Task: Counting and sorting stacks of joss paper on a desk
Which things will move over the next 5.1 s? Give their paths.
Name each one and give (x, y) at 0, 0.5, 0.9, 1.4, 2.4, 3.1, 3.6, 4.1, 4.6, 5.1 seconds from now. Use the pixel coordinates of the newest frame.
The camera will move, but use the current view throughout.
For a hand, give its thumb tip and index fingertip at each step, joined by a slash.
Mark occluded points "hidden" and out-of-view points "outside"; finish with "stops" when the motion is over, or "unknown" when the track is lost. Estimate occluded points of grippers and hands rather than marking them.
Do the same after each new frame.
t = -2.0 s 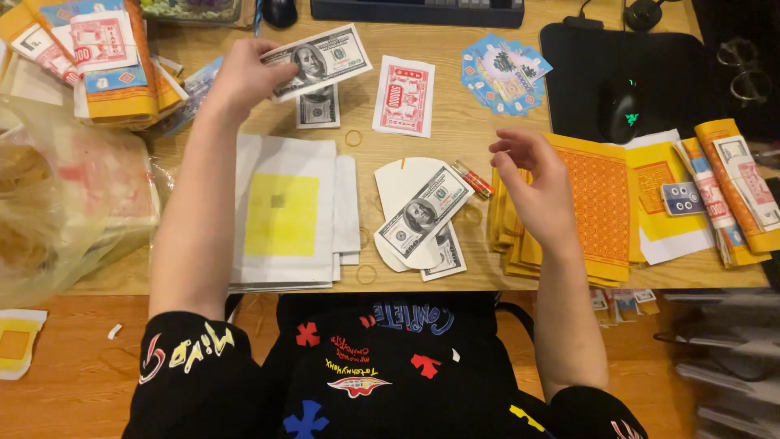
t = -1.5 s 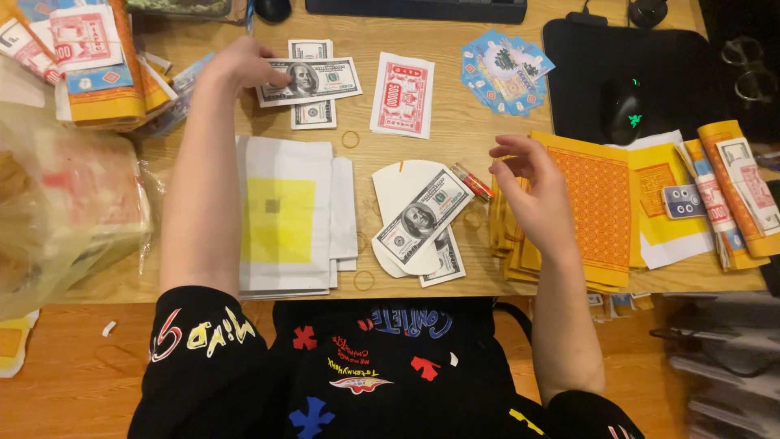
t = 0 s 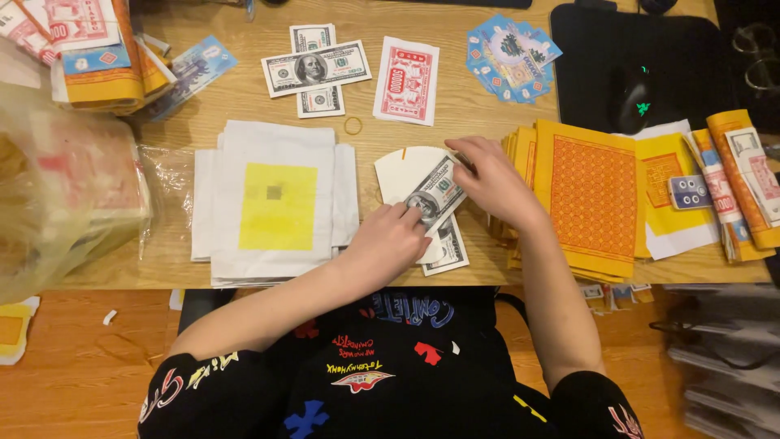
small batch of dollar-style joss notes: hidden hidden (432, 200) (436, 202) (436, 195) (437, 201) (436, 206) (334, 60) (318, 66) (318, 77)
left hand: (425, 239)/(414, 236) (426, 240)/(413, 237) (421, 236)/(415, 235) (417, 226)/(433, 202) (439, 228)/(449, 178) (445, 209)/(457, 202) (442, 218)/(445, 205) (308, 62)/(304, 47) (300, 58)/(295, 50) (330, 82)/(332, 77)
right hand: (456, 168)/(446, 143) (456, 168)/(442, 148) (456, 181)/(443, 173) (453, 166)/(442, 147) (452, 176)/(449, 127) (487, 185)/(475, 149) (468, 191)/(464, 177) (503, 186)/(495, 177) (503, 188)/(494, 181) (496, 183)/(487, 176)

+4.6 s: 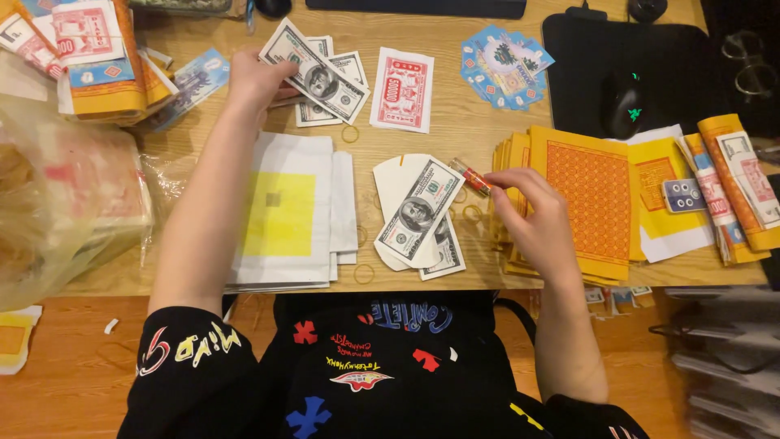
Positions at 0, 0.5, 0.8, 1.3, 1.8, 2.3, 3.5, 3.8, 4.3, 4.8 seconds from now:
small batch of dollar-style joss notes: hidden hidden hidden hidden hidden (425, 200) (428, 216) stops
left hand: (297, 68)/(293, 60) (326, 90)/(328, 85) (420, 234)/(412, 237) (418, 235)/(409, 240) (418, 237)/(409, 241) (418, 237)/(410, 240) (415, 244)/(421, 216) (414, 240)/(425, 212) stops
right hand: (495, 191)/(486, 185) (488, 187)/(480, 180) (452, 181)/(447, 161) (423, 183)/(423, 152) (424, 180)/(422, 153) (428, 185)/(424, 161) (426, 172)/(422, 153) (426, 176)/(420, 157) (438, 172)/(430, 158) (435, 178)/(429, 161)

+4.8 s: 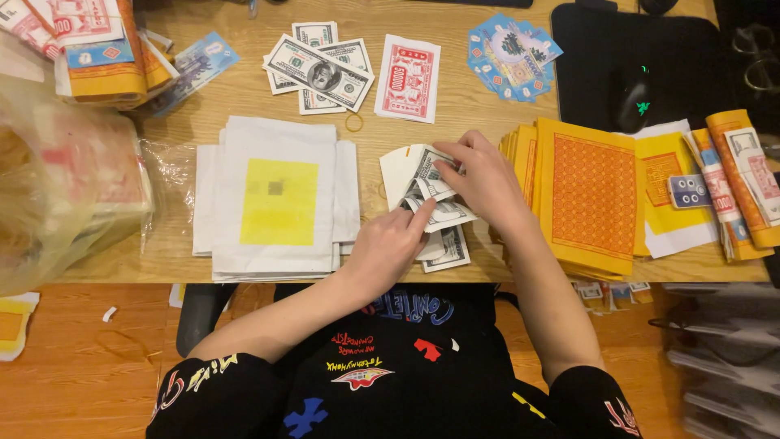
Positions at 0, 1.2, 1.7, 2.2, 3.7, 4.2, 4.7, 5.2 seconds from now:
small batch of dollar-style joss notes: (434, 202) (442, 205) (440, 195) (326, 64) (320, 67) stops
thick fanned stack of dollar-style joss notes: (412, 190) (412, 190) (412, 190) (412, 190) (426, 201) (425, 205) (431, 197) (466, 214)
left hand: (420, 231)/(432, 203) (459, 222)/(473, 204) (446, 212)/(457, 206) (320, 79)/(329, 75) (424, 241)/(423, 212) (415, 263)/(431, 213) (427, 246)/(417, 201) (439, 205)/(433, 189)
right hand: (440, 169)/(435, 152) (461, 174)/(470, 131) (466, 180)/(466, 135) (517, 166)/(521, 133) (453, 202)/(454, 185) (446, 217)/(461, 173) (432, 197)/(445, 168) (456, 208)/(467, 181)

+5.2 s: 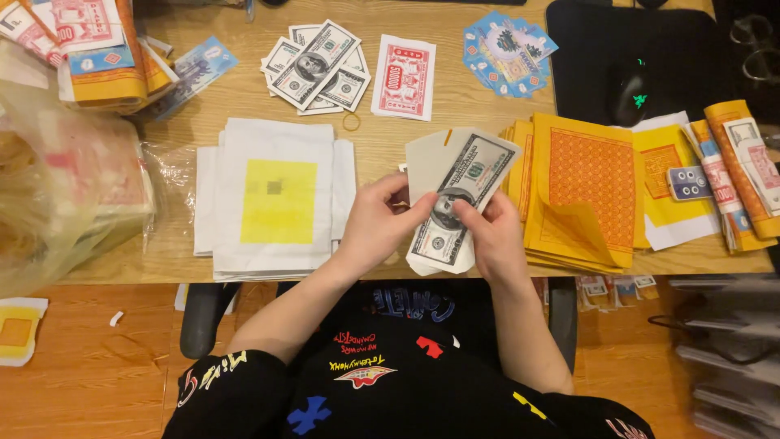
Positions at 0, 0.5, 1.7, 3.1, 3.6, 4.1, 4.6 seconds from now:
thick fanned stack of dollar-style joss notes: (456, 201) (463, 206) (462, 228) stops
left hand: (434, 198)/(428, 182) (415, 167)/(422, 162) (417, 191)/(414, 182) (413, 191)/(430, 184) (413, 188)/(428, 185) (416, 196)/(406, 176) (416, 194)/(427, 184)
right hand: (452, 200)/(462, 174) (453, 203)/(453, 190) (453, 225)/(451, 212) (452, 223)/(450, 209) (452, 223)/(450, 209) (451, 224)/(449, 213) (457, 221)/(454, 205)

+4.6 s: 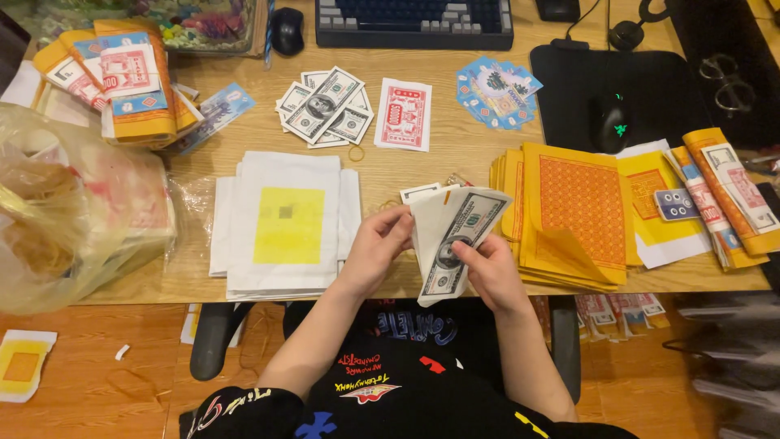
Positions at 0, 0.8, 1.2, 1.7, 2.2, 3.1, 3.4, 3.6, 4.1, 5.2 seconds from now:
thick fanned stack of dollar-style joss notes: (456, 243) (454, 242) (458, 242) (456, 241) (451, 241) (455, 241) (455, 242) (455, 242) (451, 243) (474, 288)
left hand: (413, 215)/(423, 206) (417, 221)/(401, 190) (418, 222)/(420, 206) (413, 214)/(418, 211) (407, 216)/(413, 215) (407, 215)/(417, 208) (411, 217)/(419, 208) (410, 215)/(419, 209) (416, 226)/(403, 193) (449, 283)/(462, 271)
right hand: (452, 240)/(449, 226) (448, 243)/(447, 229) (449, 238)/(448, 229) (450, 240)/(447, 228) (445, 244)/(445, 233) (448, 241)/(447, 230) (449, 240)/(447, 228) (448, 240)/(447, 228) (446, 245)/(445, 234) (470, 253)/(450, 192)

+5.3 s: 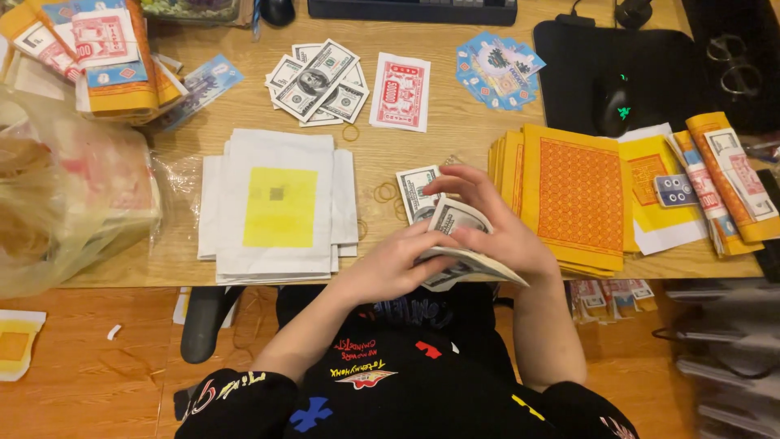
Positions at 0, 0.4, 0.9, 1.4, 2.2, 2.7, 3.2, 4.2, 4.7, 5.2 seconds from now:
small batch of dollar-style joss notes: (456, 223) (441, 217) (397, 92) (330, 44) (319, 76) stops
thick fanned stack of dollar-style joss notes: (470, 266) (453, 247) (278, 161) (205, 133) (321, 145) (387, 178) (371, 180) (376, 189) (378, 195) (388, 200)
red lighter: (457, 164) (457, 164) (457, 164) (457, 164) (457, 164) (462, 166) (465, 168) (436, 156) hidden hidden
left hand: (445, 264)/(456, 250) (429, 251)/(438, 238) (266, 162)/(262, 160) (194, 135)/(184, 121) (319, 142)/(310, 141) (375, 159)/(392, 155) (367, 163)/(387, 163) (329, 162)/(397, 150) (341, 165)/(402, 156) (339, 167)/(400, 165)
right hand: (456, 233)/(448, 167) (446, 218)/(435, 200) (443, 83)/(446, 85) (356, 81)/(362, 78) (348, 125)/(343, 109) (401, 167)/(416, 140) (467, 169)/(469, 161) (429, 173)/(422, 146) (403, 199)/(389, 193) (395, 203)/(391, 204)

